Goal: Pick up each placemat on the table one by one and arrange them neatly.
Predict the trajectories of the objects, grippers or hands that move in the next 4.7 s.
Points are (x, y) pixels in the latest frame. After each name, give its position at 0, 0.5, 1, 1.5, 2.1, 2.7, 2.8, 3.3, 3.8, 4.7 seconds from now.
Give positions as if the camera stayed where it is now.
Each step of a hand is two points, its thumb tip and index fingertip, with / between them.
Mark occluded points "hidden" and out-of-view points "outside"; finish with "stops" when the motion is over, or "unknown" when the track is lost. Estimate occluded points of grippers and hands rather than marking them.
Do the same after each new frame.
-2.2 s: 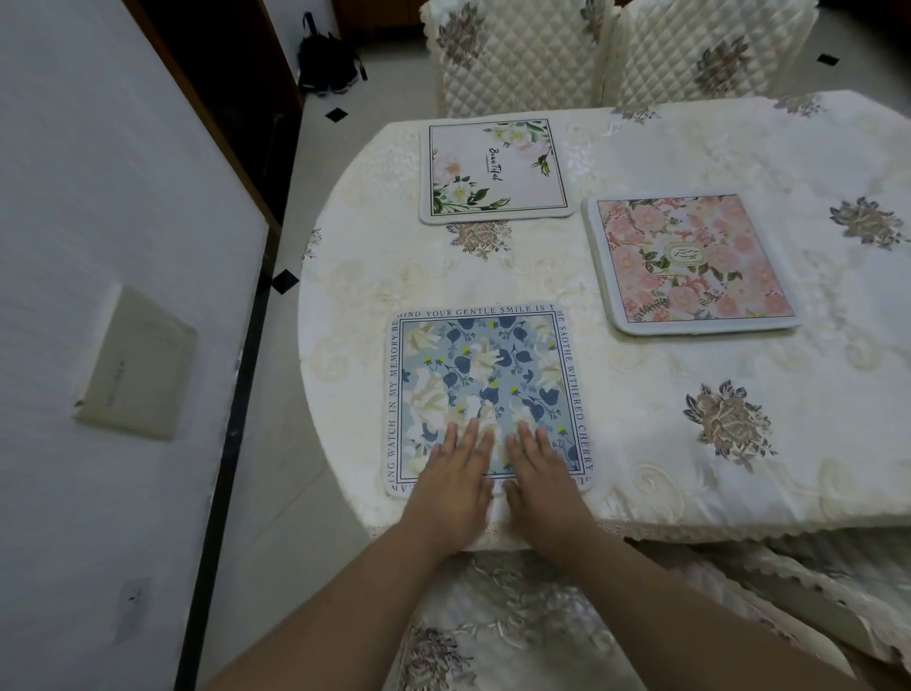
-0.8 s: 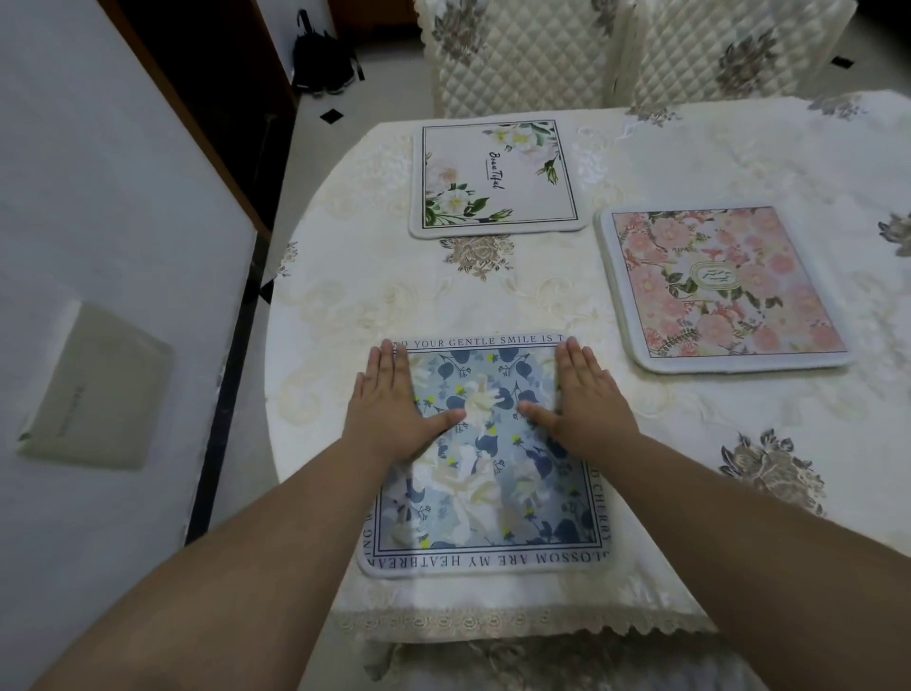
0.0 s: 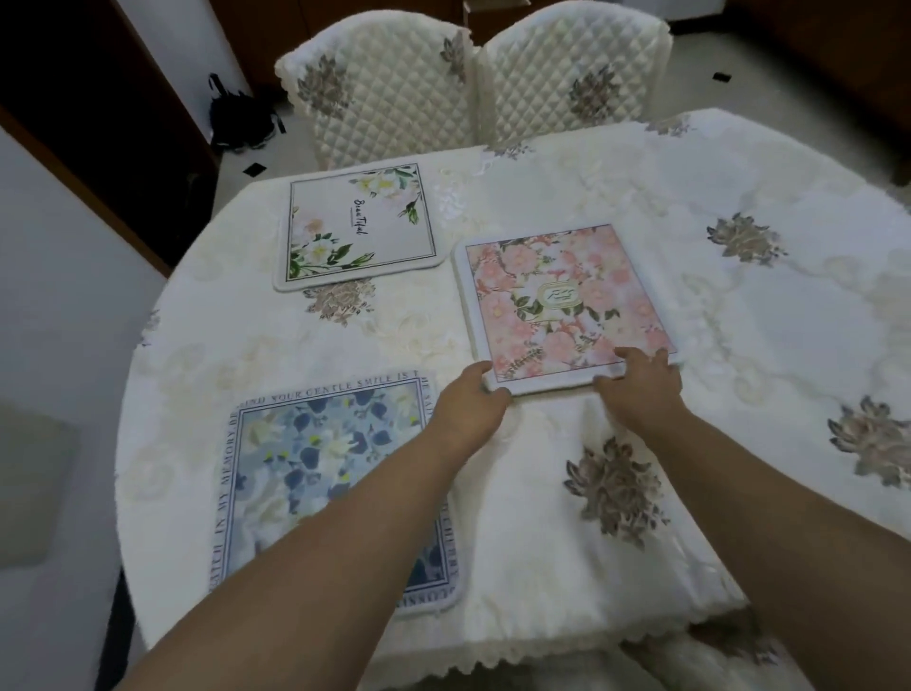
pink rose placemat: (565, 303) (564, 314) (508, 417) (601, 441) outside outside outside (830, 395) (771, 431) (728, 476)
left hand: (505, 388)/(490, 359) (514, 390)/(513, 353) (442, 466)/(441, 422) (459, 492)/(485, 430) (709, 644)/(794, 601) (861, 507)/(907, 421) (853, 488)/(879, 401) (705, 438)/(710, 361) (688, 520)/(687, 445) (615, 472)/(578, 442)
right hand: (597, 379)/(618, 355) (604, 374)/(617, 352) (604, 451)/(585, 429) (713, 520)/(710, 455) outside outside outside outside (872, 466)/(846, 409) (820, 483)/(800, 456)

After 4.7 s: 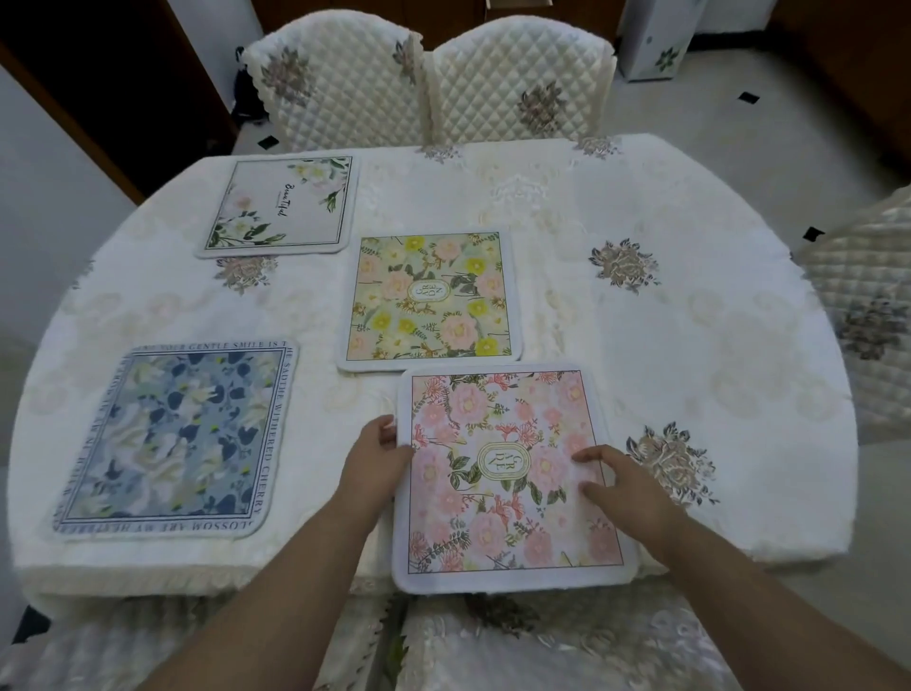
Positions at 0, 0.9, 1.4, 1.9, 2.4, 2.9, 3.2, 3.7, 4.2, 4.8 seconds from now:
pink rose placemat: (505, 467) (504, 459) (506, 458) (512, 449) (520, 436) (517, 437) stops
green placemat with yellow and pink flowers: (430, 293) (429, 289) (422, 269) stops
left hand: (407, 448)/(393, 420) (383, 348)/(377, 343) (380, 320)/(381, 338) (412, 431)/(401, 429) (419, 446)/(419, 447) (451, 477)/(444, 430) (509, 509)/(495, 459) (462, 497)/(441, 450) (503, 377)/(495, 343) (463, 380)/(427, 343)
right hand: (584, 486)/(574, 461) (586, 481)/(574, 461) (587, 480)/(576, 459) (594, 457)/(583, 435) (595, 453)/(584, 429) (574, 476)/(594, 440) (534, 513)/(544, 463) (595, 491)/(593, 467) (510, 383)/(526, 348) (551, 369)/(580, 341)

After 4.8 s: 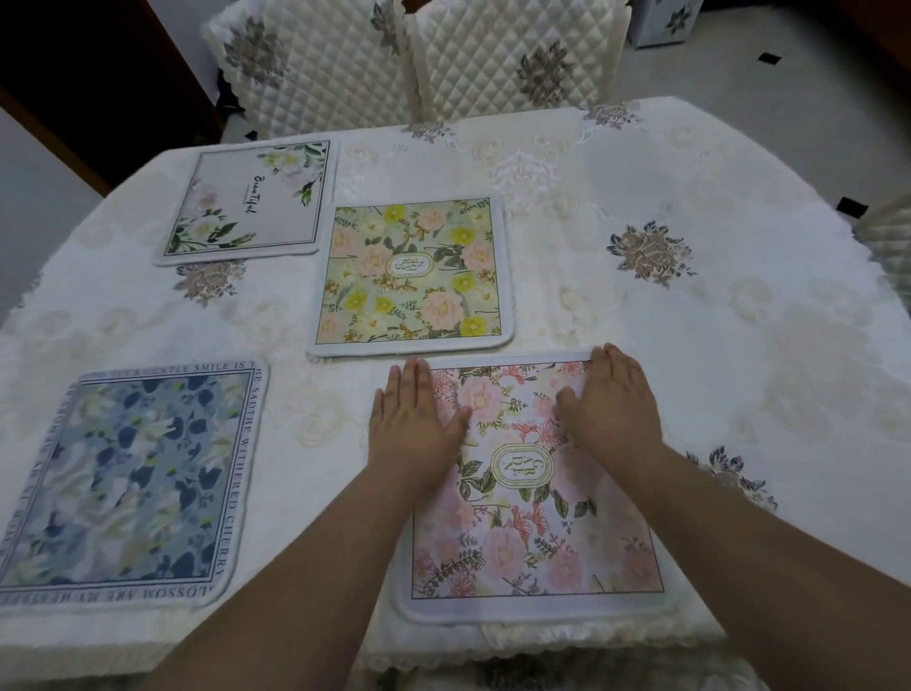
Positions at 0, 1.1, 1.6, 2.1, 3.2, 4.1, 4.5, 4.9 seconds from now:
green placemat with yellow and pink flowers: (411, 271) (435, 324) (462, 382) (599, 399) outside outside outside outside
left hand: (462, 402)/(418, 358) (330, 398)/(342, 380) (361, 444)/(386, 396) (431, 414)/(453, 364) outside outside outside outside
right hand: (567, 385)/(601, 348) (518, 382)/(502, 354) (560, 425)/(544, 358) (771, 472)/(792, 361) outside outside outside outside

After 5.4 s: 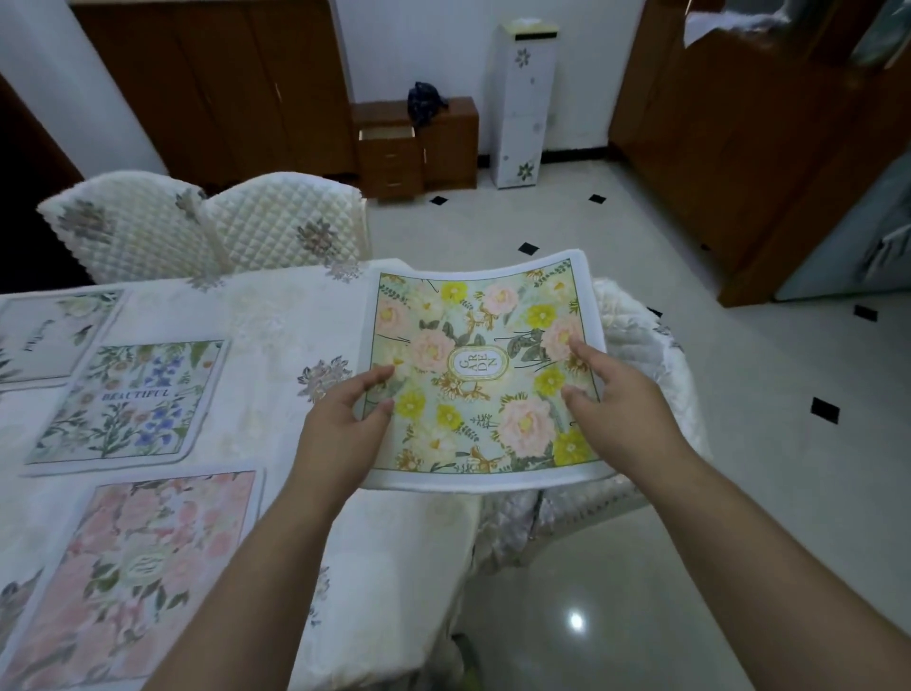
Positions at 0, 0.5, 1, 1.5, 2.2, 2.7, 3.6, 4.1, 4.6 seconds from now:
green placemat with yellow and pink flowers: (478, 366) (457, 309) (429, 319) (415, 347) (384, 382) (382, 409) stops
left hand: (387, 398)/(391, 365) (385, 338)/(385, 311) (403, 368)/(384, 346) (416, 416)/(388, 387) (423, 434)/(396, 424) (431, 461)/(404, 447) (440, 439)/(405, 440) (440, 430)/(401, 449) (440, 445)/(400, 471)
right hand: (569, 384)/(574, 334) (537, 308)/(534, 271) (511, 279)/(482, 251) (494, 292)/(458, 267) (440, 311)/(410, 317) (439, 353)/(406, 350) (432, 362)/(405, 355) (445, 386)/(414, 369) (444, 373)/(417, 352)

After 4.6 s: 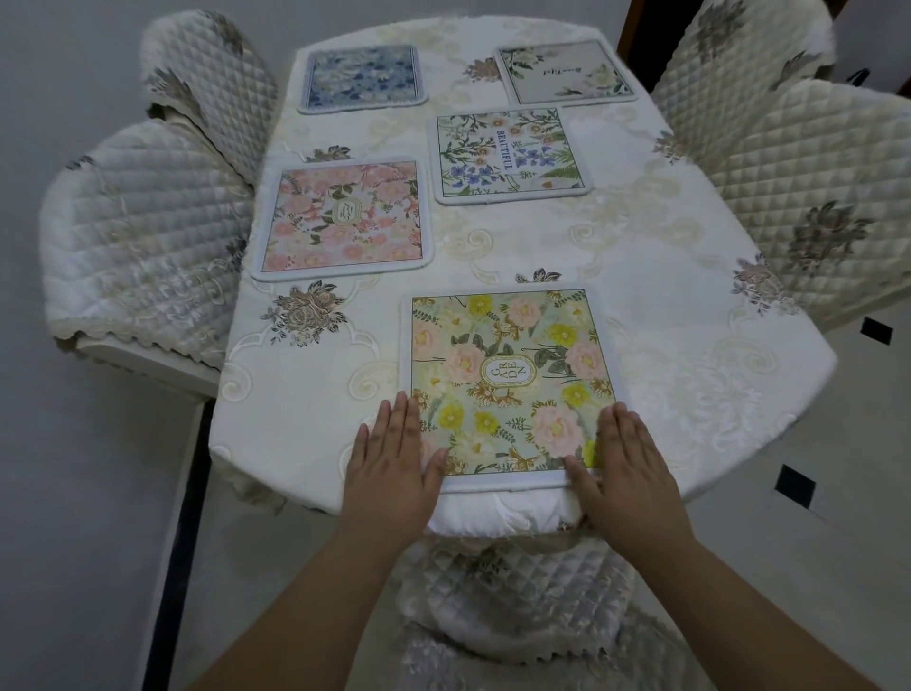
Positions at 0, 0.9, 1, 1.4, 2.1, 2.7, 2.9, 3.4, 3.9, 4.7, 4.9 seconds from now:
left hand: (439, 450)/(407, 399) (448, 333)/(413, 302) (447, 337)/(411, 304) (460, 405)/(436, 363) (589, 495)/(565, 424) unknown
right hand: (572, 455)/(612, 408) (547, 322)/(580, 294) (550, 327)/(582, 298) (550, 394)/(585, 355) (722, 553)/(788, 452) unknown

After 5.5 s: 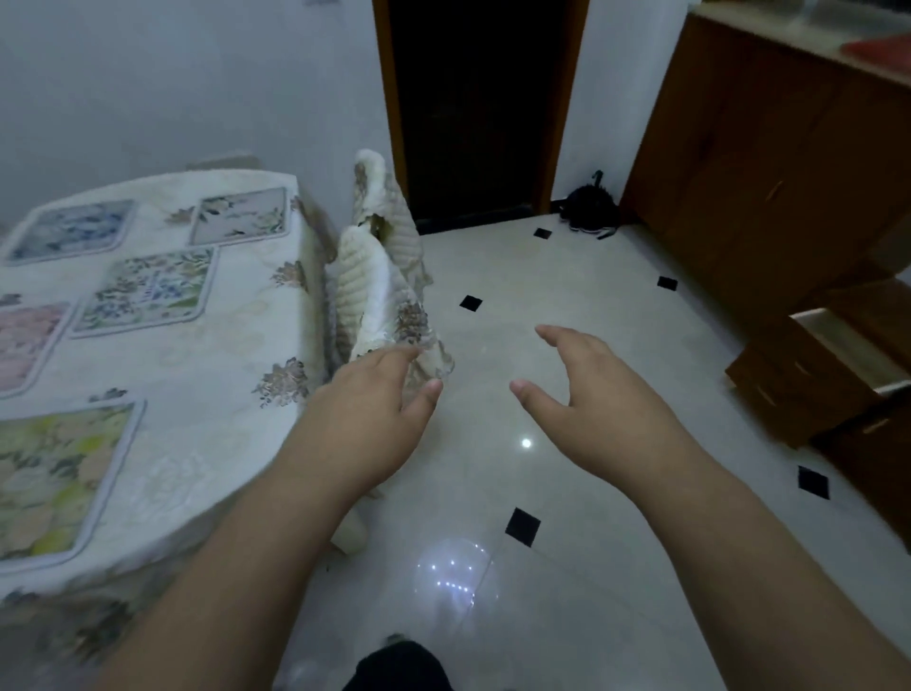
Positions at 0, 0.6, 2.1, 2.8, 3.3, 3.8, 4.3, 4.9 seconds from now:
white wildflower placemat printed BEAUTIFUL: (148, 288) (148, 288) (148, 288) (148, 288) (153, 285) (153, 293) (196, 331) (219, 341)
left hand: (437, 376)/(418, 344) (383, 257)/(369, 247) (271, 205)/(242, 221) (205, 232)/(184, 251) (185, 270)/(178, 286) (194, 301)/(180, 297) (225, 327)/(203, 332) (270, 342)/(243, 350)
right hand: (519, 375)/(541, 318) (434, 236)/(447, 206) (305, 165)/(284, 155) (225, 211)/(210, 207) (208, 252)/(197, 250) (202, 249)/(200, 253) (238, 275)/(233, 275) (263, 279)/(251, 285)

